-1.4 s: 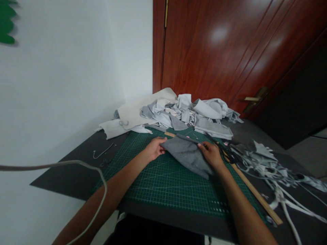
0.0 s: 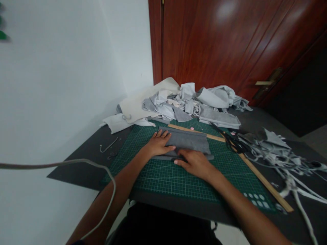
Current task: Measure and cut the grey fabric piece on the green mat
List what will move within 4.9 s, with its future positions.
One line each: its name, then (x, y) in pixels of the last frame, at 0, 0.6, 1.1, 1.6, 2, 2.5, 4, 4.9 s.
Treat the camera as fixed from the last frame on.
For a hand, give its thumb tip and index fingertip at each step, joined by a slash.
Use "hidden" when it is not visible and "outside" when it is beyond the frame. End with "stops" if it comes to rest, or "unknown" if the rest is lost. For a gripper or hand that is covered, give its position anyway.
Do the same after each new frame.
grey fabric piece: (184, 144) (184, 146) (186, 149) (183, 154) (183, 154) (181, 152) (188, 164) (187, 163)
left hand: (176, 149)/(173, 137) (178, 149)/(172, 136) (183, 157)/(186, 148) (180, 205)/(175, 175) (183, 218)/(170, 181) (186, 222)/(169, 174) (181, 181)/(182, 161) (175, 175)/(178, 160)
right hand: (175, 162)/(177, 159) (178, 168)/(180, 165) (180, 175)/(180, 176) (180, 182)/(184, 177) (179, 178)/(185, 179) (179, 176)/(185, 178) (207, 138)/(202, 139) (195, 144)/(197, 146)

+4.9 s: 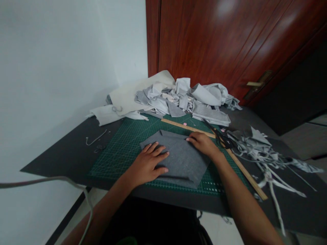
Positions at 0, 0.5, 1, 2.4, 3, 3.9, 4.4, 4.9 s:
grey fabric piece: (178, 158) (156, 156) (159, 150) (145, 147) (145, 149) (157, 137) (171, 141) (178, 144)
left hand: (166, 169)/(169, 154) (135, 142)/(136, 133) (161, 173)/(164, 164) (177, 179)/(180, 173) (180, 186)/(179, 159) (171, 169)/(161, 165) (165, 167)/(163, 151) (169, 183)/(168, 163)
right hand: (187, 139)/(189, 142) (174, 148)/(172, 140) (179, 142)/(176, 138) (176, 173)/(171, 143) (175, 168)/(172, 144) (177, 151)/(181, 153) (169, 155)/(165, 158) (169, 157)/(174, 144)

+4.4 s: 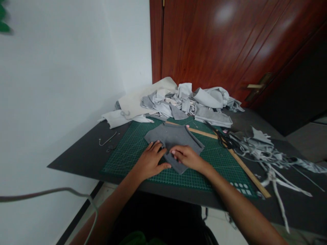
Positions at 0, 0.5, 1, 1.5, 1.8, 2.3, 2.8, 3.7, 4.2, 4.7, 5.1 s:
grey fabric piece: (175, 141) (181, 144) (182, 146) (184, 150) (182, 151) (182, 151) (182, 151) (182, 151) (180, 154) (179, 154) (174, 157)
black scissors: (222, 137) (222, 137) (222, 137) (222, 137) (222, 137) (219, 133) (216, 136) (195, 177) (205, 239) (203, 213) (211, 212)
left hand: (170, 165)/(167, 151) (173, 179)/(172, 162) (162, 189)/(167, 172) (161, 191)/(166, 176) (159, 190)/(165, 175) (161, 197)/(166, 179) (161, 198)/(165, 180) (161, 207)/(166, 184) (161, 198)/(167, 191) (164, 196)/(167, 190) (171, 209)/(172, 198)
right hand: (173, 154)/(169, 157) (173, 156)/(177, 145) (166, 171)/(174, 147) (158, 184)/(164, 155) (178, 146)/(176, 140) (221, 143)/(219, 138) (214, 130)/(215, 133) (208, 196)/(190, 171) outside/(202, 233) (208, 234)/(204, 211) outside/(214, 216)

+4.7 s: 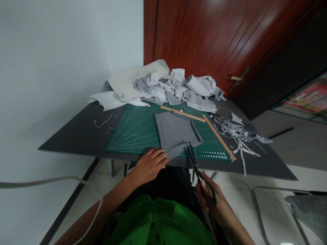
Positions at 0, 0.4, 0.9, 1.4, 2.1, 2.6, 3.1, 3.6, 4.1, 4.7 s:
grey fabric piece: (176, 133) (172, 136) (168, 135) (154, 137) (160, 140) stops
black scissors: (197, 171) (203, 168) (201, 153) (197, 145) (200, 170) (202, 185) (201, 186) (199, 186) (200, 185) (200, 184)
left hand: (165, 165)/(168, 161) (172, 173)/(172, 166) (165, 165)/(167, 157) (176, 167)/(175, 164) (182, 165)/(188, 165) stops
right hand: (201, 181)/(196, 172) (216, 185)/(203, 173) (203, 156)/(202, 162) (198, 155)/(191, 149) unknown

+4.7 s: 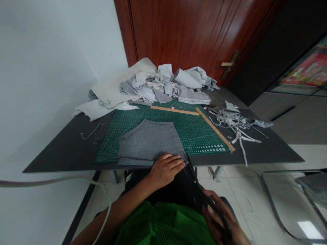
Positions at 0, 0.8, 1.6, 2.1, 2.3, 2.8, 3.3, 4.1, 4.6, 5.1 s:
black scissors: (197, 184) (196, 178) (198, 179) (199, 180) (197, 179) (196, 178) (195, 177) stops
right hand: (207, 202)/(201, 193) (199, 189)/(196, 180) (204, 195)/(199, 183) (205, 194)/(200, 184) (202, 194)/(198, 183) (200, 191)/(196, 182) (197, 189)/(195, 178) stops

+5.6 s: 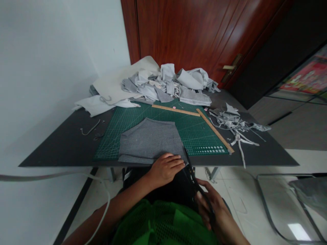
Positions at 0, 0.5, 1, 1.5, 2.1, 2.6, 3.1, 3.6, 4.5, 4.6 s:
black scissors: (194, 178) (193, 172) (193, 173) (193, 173) (193, 171) (190, 163) (189, 162) (189, 163) (196, 162) (194, 163)
right hand: (198, 189)/(194, 181) (194, 181)/(193, 173) (194, 184)/(192, 174) (194, 184)/(193, 174) (198, 180)/(195, 174) (192, 171)/(190, 167) (190, 173)/(189, 167) (189, 173)/(189, 167) (207, 175)/(202, 169) (205, 175)/(198, 169)

